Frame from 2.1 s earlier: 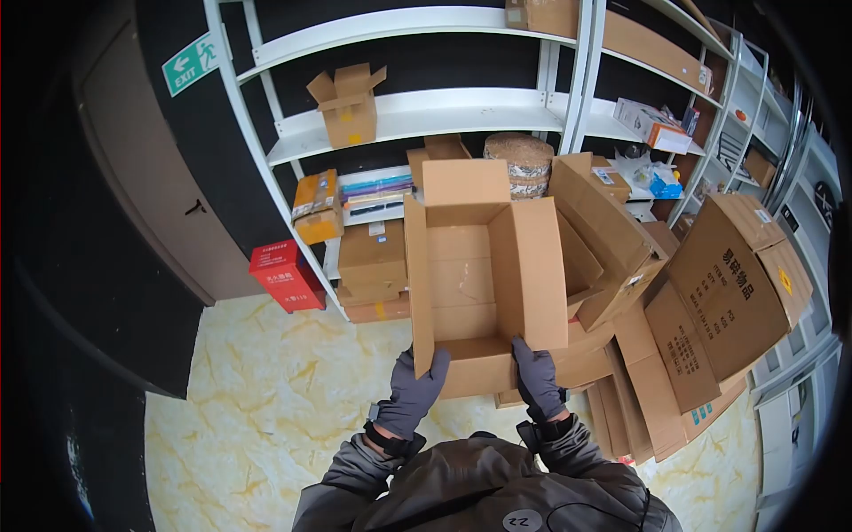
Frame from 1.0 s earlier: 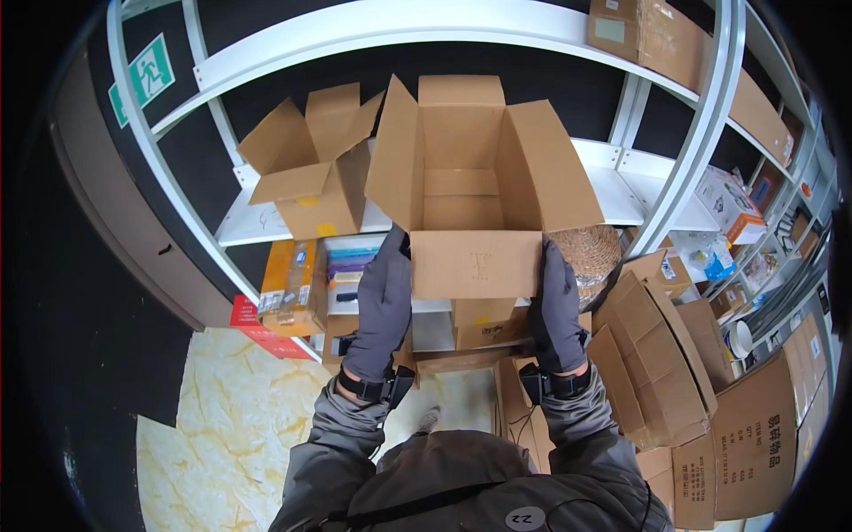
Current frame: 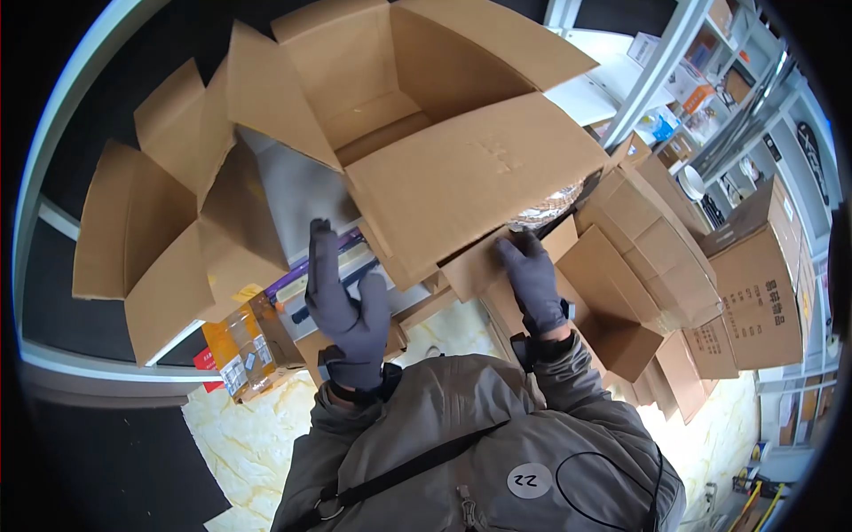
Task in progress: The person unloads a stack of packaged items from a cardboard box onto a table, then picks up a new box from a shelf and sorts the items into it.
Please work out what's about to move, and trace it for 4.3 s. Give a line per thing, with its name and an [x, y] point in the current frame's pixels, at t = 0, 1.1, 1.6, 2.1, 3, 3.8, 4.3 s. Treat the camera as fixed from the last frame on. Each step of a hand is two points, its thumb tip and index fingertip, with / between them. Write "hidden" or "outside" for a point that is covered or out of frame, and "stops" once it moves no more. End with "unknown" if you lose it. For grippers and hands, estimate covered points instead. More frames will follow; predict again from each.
narrow open cardboard box: [477, 266] [506, 309] [612, 433] outside outside outside outside
left hand: [374, 272]/[330, 229] [465, 361]/[436, 328] [544, 435]/[553, 398] [595, 528]/[598, 516] outside outside outside
right hand: [501, 241]/[515, 228] [540, 365]/[536, 360] [563, 495]/[577, 487] outside outside outside outside

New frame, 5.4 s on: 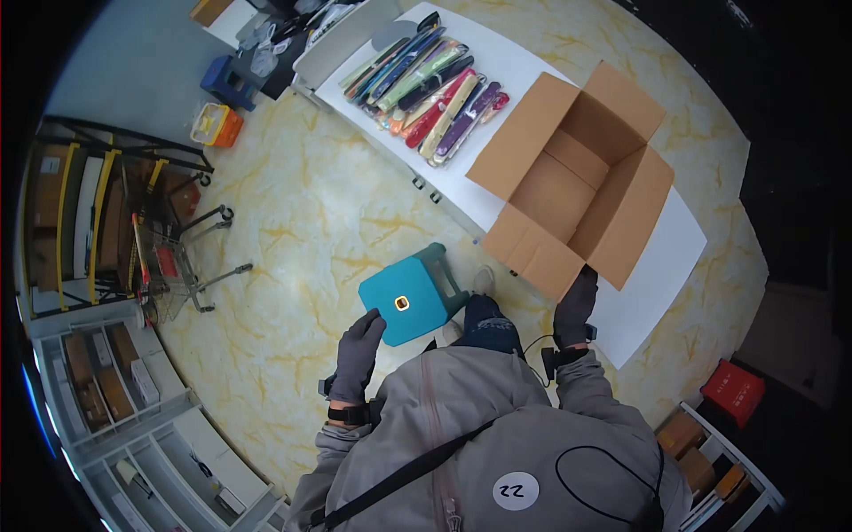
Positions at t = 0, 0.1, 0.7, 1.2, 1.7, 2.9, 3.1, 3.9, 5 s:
pink fan in clear wrapper: [487, 114] [487, 114] [487, 114] [487, 114] [487, 114] [496, 108] [496, 108] [584, 124] [580, 173]
left hand: [379, 320]/[377, 311] [390, 297]/[385, 290] [445, 208]/[435, 199] [461, 159]/[447, 127] [465, 139]/[471, 105] [485, 111]/[480, 112] [489, 104]/[481, 101] [591, 113]/[570, 110] [469, 114]/[467, 98]
right hand: [576, 275]/[589, 262] [557, 279]/[574, 263] [548, 281]/[561, 265] [558, 270]/[572, 258] [552, 266]/[565, 262] [559, 248]/[574, 246] [562, 249]/[575, 249] [565, 246]/[573, 248] [559, 252]/[570, 250]

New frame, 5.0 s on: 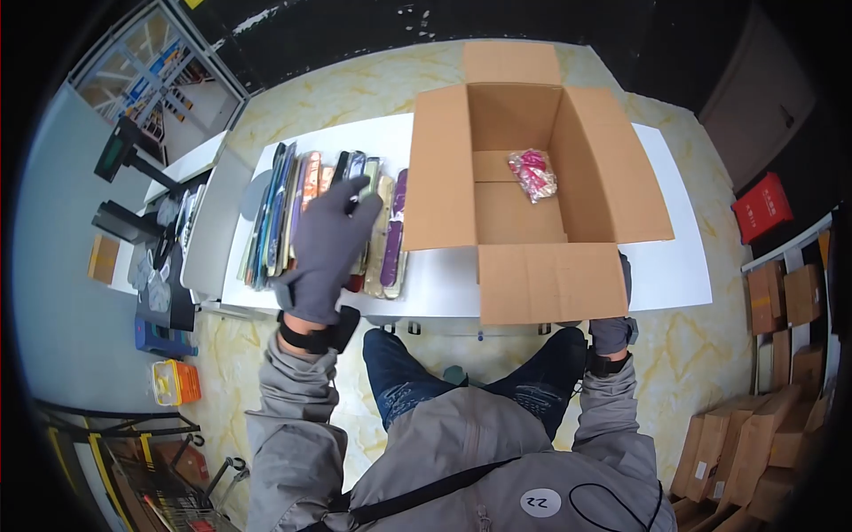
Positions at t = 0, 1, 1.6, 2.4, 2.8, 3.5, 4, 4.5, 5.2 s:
bunch of wrapped fans with navy and green sleeves: [379, 233] [374, 217] [394, 213] [322, 229] [376, 198] [459, 162] [460, 167] [432, 165] [424, 191]
pale green wrapped fans: hidden hidden hidden [349, 218] [425, 166] [481, 134] [507, 109] [557, 127] hidden
purple and blue wrapped fans: [395, 229] hidden hidden [302, 218] [340, 182] [439, 173] [452, 171] [427, 164] [425, 196]
cream and red wrapped fans: [375, 237] hidden hidden hidden hidden hidden [475, 171] [454, 179] [442, 200]
left hand: [379, 198]/[364, 186] [414, 246]/[385, 211] [416, 235]/[398, 215] [340, 205]/[355, 193] [407, 144]/[438, 128] [470, 139]/[487, 128] [496, 145]/[505, 135] [456, 139]/[478, 126] [438, 152]/[465, 140]
right hand: [587, 265]/[594, 252] [592, 275]/[598, 258] [590, 274]/[600, 256] [640, 275]/[645, 251] [657, 202]/[623, 154] [521, 175]/[523, 188] [509, 178]/[508, 197] [559, 148]/[549, 149] [505, 183]/[524, 199]

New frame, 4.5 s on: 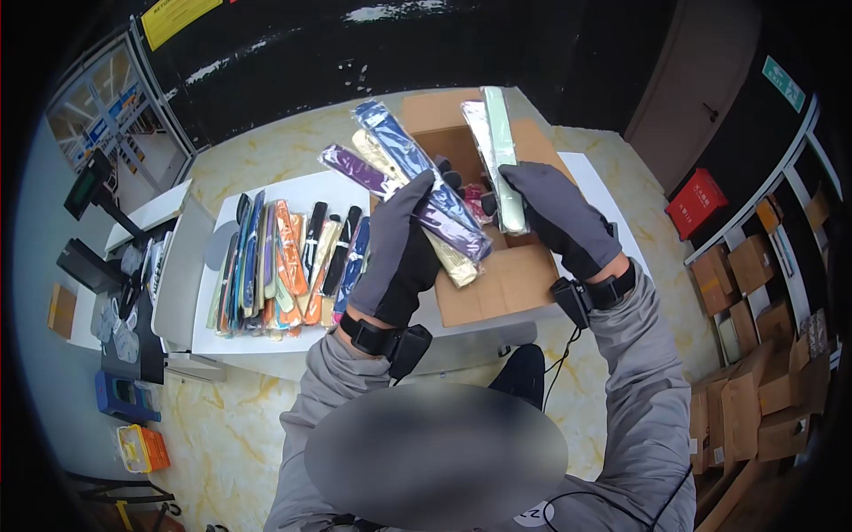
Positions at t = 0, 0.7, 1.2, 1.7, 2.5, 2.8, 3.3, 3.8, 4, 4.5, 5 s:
bunch of wrapped fans with navy and green sleeves: [415, 189] [412, 209] [430, 191] [435, 185] [411, 195] [411, 198] [420, 189] [439, 175] [441, 174] [423, 171] [414, 176]
purple and blue wrapped fans: [410, 189] [412, 213] [439, 182] [441, 151] [480, 166] [468, 192] hidden hidden hidden hidden hidden
cream and red wrapped fans: [418, 210] [410, 227] [432, 206] [434, 202] [412, 203] [408, 207] [419, 197] [455, 176] [460, 173] [469, 157] [472, 187]
left hand: [421, 175]/[436, 165] [409, 185]/[428, 176] [432, 170]/[445, 173] [439, 178]/[441, 170] [413, 174]/[420, 168] [406, 173]/[418, 165] [429, 179]/[435, 168] [444, 184]/[444, 170] [446, 180]/[448, 171] [437, 178]/[440, 171] [430, 181]/[437, 178]
right hand: [500, 176]/[491, 179] [456, 213]/[473, 225] [441, 213]/[453, 186] [460, 200]/[464, 203] [480, 173]/[488, 189] [465, 193]/[485, 209] [442, 206]/[450, 199] [466, 202]/[475, 207] [470, 198]/[477, 204] [477, 175]/[483, 180] [467, 190]/[488, 192]

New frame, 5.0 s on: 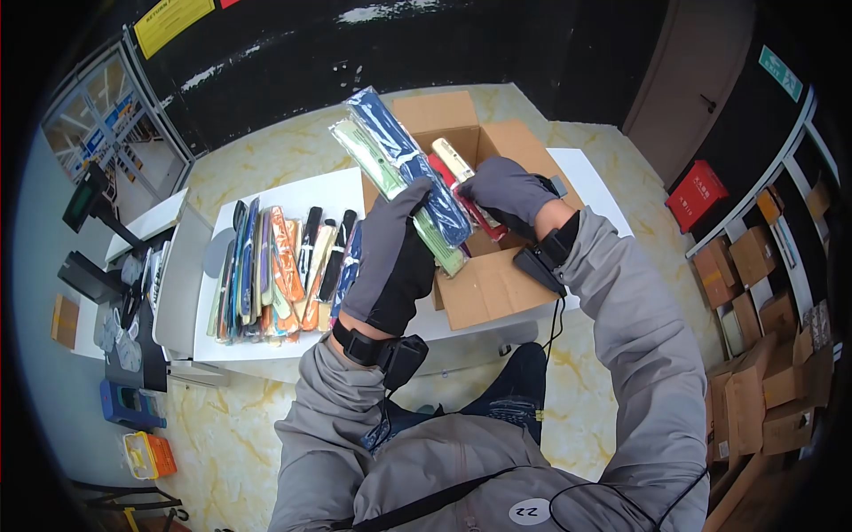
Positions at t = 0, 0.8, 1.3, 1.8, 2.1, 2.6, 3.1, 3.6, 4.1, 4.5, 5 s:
narrow open cardboard box: [469, 210] [469, 210] [469, 210] [469, 210] [454, 214] [443, 239] [441, 248] [453, 249] stops
bunch of wrapped fans with navy and green sleeves: [403, 180] [443, 179] [440, 178] [426, 175] [482, 170] [461, 191] [444, 270] stops
cream and red wrapped fans: [466, 186] hidden hidden hidden [461, 265] stops
bunch of wrapped fans with turquoise sleeves: [244, 267] [244, 267] [244, 267] [244, 267] [244, 267] [244, 267] [244, 267] [246, 254] [243, 252] [236, 246] [224, 247]
left hand: [419, 184]/[427, 180] [442, 182]/[450, 180] [445, 179]/[459, 164] [462, 196]/[457, 154] [482, 253]/[479, 235] [494, 326]/[474, 322] [495, 326]/[481, 292] [263, 239]/[229, 234] [255, 257]/[240, 253] [237, 259]/[231, 257] [234, 259]/[225, 259]
right hand: [460, 191]/[482, 191] [467, 163]/[470, 166] [463, 172]/[467, 172] [456, 207]/[458, 213] [495, 185]/[503, 191] [485, 211]/[489, 200] [468, 226]/[473, 214] [448, 222]/[450, 220] [430, 218]/[441, 229] [439, 216]/[450, 230] [438, 223]/[456, 238]

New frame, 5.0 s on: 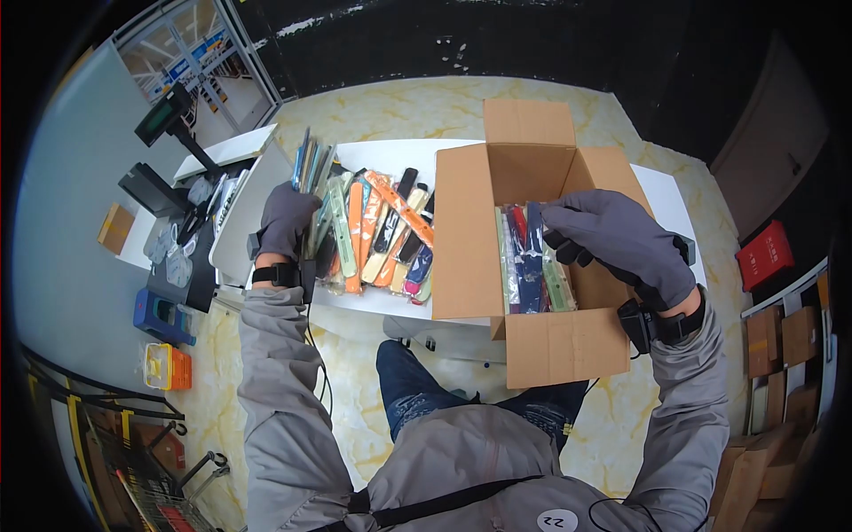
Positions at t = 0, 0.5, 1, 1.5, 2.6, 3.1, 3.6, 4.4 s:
bunch of wrapped fans with turquoise sleeves: [306, 186] [350, 137] [548, 206] [547, 212] [544, 209] [547, 211] [539, 213] [537, 205]
lavender and pale green wrapped fans: hidden [363, 120] [570, 188] [574, 202] [567, 200] [573, 177] [565, 171] [602, 178]
left hand: [315, 200]/[305, 198] [340, 132]/[368, 122] [563, 182]/[572, 193] [552, 190]/[557, 187] [554, 182]/[557, 188] [559, 187]/[563, 193] [556, 181]/[562, 192] [538, 169]/[549, 171]
right hand: [547, 212]/[556, 232] [556, 201]/[557, 223] [577, 174]/[577, 188] [575, 180]/[566, 201] [570, 196]/[558, 195] [566, 204]/[565, 211] [563, 213]/[562, 211] [593, 193]/[587, 205]

